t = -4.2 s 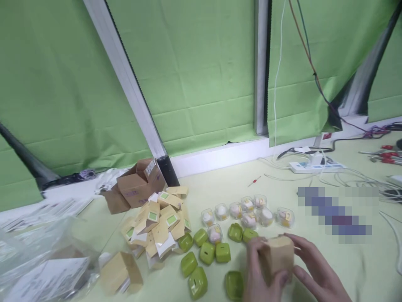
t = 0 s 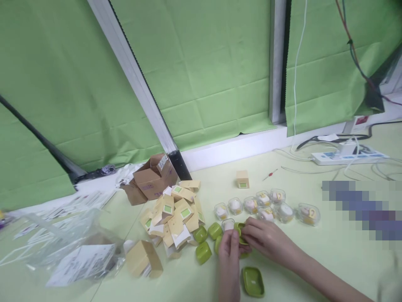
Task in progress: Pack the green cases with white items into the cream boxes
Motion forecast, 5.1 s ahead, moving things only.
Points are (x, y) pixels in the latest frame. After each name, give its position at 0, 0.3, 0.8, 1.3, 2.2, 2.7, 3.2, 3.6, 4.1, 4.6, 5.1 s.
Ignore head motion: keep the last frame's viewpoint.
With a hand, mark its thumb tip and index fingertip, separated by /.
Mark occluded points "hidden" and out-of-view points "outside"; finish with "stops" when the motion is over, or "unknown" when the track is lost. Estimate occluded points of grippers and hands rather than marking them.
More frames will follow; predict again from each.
green plastic case: (242, 235) (244, 232) (239, 267) (226, 265) (240, 250) (255, 219) (256, 221) (254, 223) (257, 237) hidden hidden
small white item: (229, 225) (229, 225) (229, 225) (229, 225) (228, 221) (331, 239) (287, 225) (256, 215) (258, 230) (259, 238) (259, 238)
clear plastic cover: (229, 226) (229, 226) (229, 226) (229, 226) (228, 223) (313, 218) (303, 234) stops
right hand: (244, 235)/(244, 242) (246, 233)/(246, 238) (247, 289)/(230, 256) (233, 252)/(216, 239) (232, 229)/(223, 213) (323, 211)/(301, 216) (303, 216)/(297, 211) (258, 221)/(252, 207) (259, 236)/(248, 222) (262, 241)/(244, 231) (263, 243)/(248, 237)

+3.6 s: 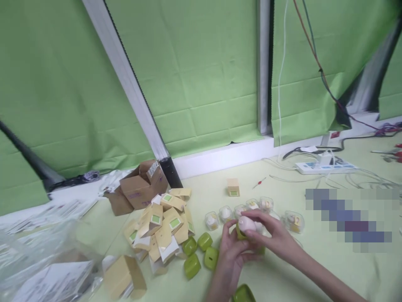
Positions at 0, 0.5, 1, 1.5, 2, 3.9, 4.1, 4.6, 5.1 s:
cream box with green label: (173, 220) (173, 220) (173, 220) (173, 220) (173, 220) (173, 220) (173, 220) (172, 225) (176, 207)
green plastic case: (244, 232) (247, 246) hidden hidden hidden (300, 250) (296, 252) (294, 245) (292, 237)
small white item: (246, 224) (248, 239) (249, 248) (249, 248) (250, 247) hidden hidden hidden hidden
left hand: (249, 241)/(239, 222) (239, 229)/(251, 229) (242, 234)/(254, 237) (244, 235)/(250, 232) (244, 241)/(248, 233) (307, 268)/(281, 234) (303, 268)/(278, 235) (170, 226)/(159, 230) (190, 214)/(175, 200)
right hand: (248, 230)/(242, 216) (248, 245)/(238, 231) (252, 251)/(234, 240) (252, 253)/(238, 247) (251, 253)/(238, 248) (292, 254)/(284, 233) (291, 258)/(282, 236) unknown

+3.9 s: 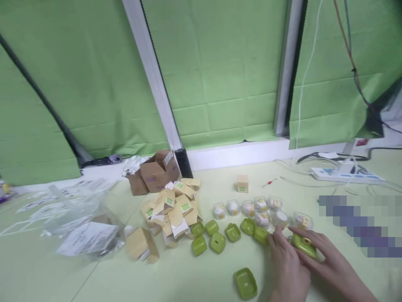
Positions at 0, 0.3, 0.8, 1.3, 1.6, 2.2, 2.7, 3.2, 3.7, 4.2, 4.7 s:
cream box with green label: (183, 206) (183, 206) (182, 208) (187, 192) (247, 207) (252, 225) (255, 225) (238, 212) (235, 214) (241, 213) (294, 268)
green plastic case: (304, 246) (300, 248) (299, 240) (297, 232) (266, 183) (268, 208) hidden hidden hidden hidden hidden
left hand: (309, 261)/(286, 229) (304, 263)/(283, 230) (182, 207)/(172, 209) (201, 199)/(188, 186) (252, 217)/(240, 188) (257, 235)/(255, 212) (259, 233)/(251, 213) (238, 209)/(238, 203) (235, 209)/(233, 204) (244, 214)/(241, 207) (295, 295)/(284, 252)

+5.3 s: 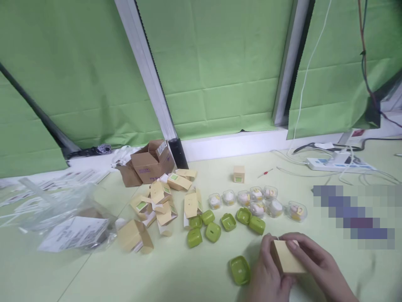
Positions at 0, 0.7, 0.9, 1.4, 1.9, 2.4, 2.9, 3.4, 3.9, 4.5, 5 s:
cream box with green label: (289, 258) (290, 260) (283, 214) (249, 178) stops
green plastic case: (239, 270) (239, 270) (237, 269) (234, 266) (230, 264) (238, 210) (243, 214) (245, 219) (245, 223) (205, 212) (215, 219)
left hand: (289, 287)/(270, 237) (296, 286)/(279, 242) (266, 277)/(258, 243) unknown
right hand: (288, 244)/(281, 241) (290, 259)/(279, 240) (286, 221)/(278, 198) (243, 176)/(241, 171) (211, 195)/(210, 189) (240, 214)/(235, 214) (243, 218)/(239, 224) (242, 220)/(241, 227) (242, 235)/(236, 211) (207, 191)/(201, 199) (211, 203)/(208, 196)

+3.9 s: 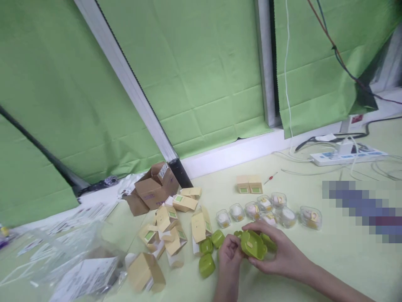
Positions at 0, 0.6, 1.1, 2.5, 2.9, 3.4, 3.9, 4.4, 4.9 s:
green plastic case: (252, 245) (215, 235) (226, 239) (236, 231) (252, 234) (254, 234) (263, 240) (263, 239) (267, 254)
small white item: (223, 219) (222, 218) (222, 218) (310, 226) (321, 236) (295, 236) (270, 237) (271, 233) (273, 248)
clear plastic cover: (223, 220) (222, 220) (220, 220) (309, 223) (315, 240) (323, 243) stops
left hand: (243, 246)/(241, 249) (204, 235)/(213, 225) (236, 243)/(226, 228) (229, 224)/(237, 219) (241, 224)/(253, 225) (243, 227)/(254, 224) (252, 233)/(261, 229) (258, 238)/(256, 226) (259, 237)/(265, 240)
right hand: (255, 258)/(244, 231) (211, 212)/(207, 221) (220, 222)/(215, 214) (315, 216)/(291, 217) (303, 238)/(309, 232) (281, 210)/(281, 213) (274, 244)/(263, 230) (274, 241)/(269, 230) (272, 257)/(262, 239)

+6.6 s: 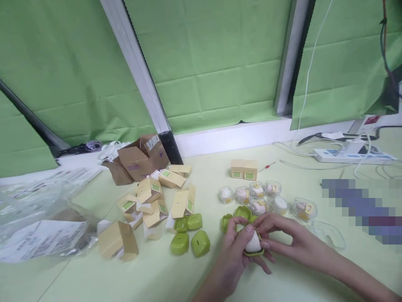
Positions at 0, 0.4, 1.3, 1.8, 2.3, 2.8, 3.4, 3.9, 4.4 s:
cream box with green label: (182, 203) (182, 203) (182, 203) (182, 203) (182, 203) (185, 200) (207, 176) (243, 215) (252, 226)
green plastic case: (254, 250) (284, 242) (288, 255) (292, 265) (294, 265) (287, 266) (275, 174) (271, 181) hidden
small white item: (253, 242) (281, 229) hidden hidden hidden hidden (268, 183) hidden hidden
clear plastic cover: (328, 235) (328, 235) hidden hidden hidden hidden (271, 183) (264, 189) hidden
left hand: (250, 225)/(249, 225) (253, 230)/(264, 229) (290, 268)/(278, 252) (293, 285)/(280, 258) (294, 285)/(284, 259) (196, 202)/(188, 195) (214, 179)/(198, 169) (242, 224)/(236, 193) (245, 233)/(240, 206)
right hand: (264, 242)/(258, 239) (291, 233)/(277, 219) unknown

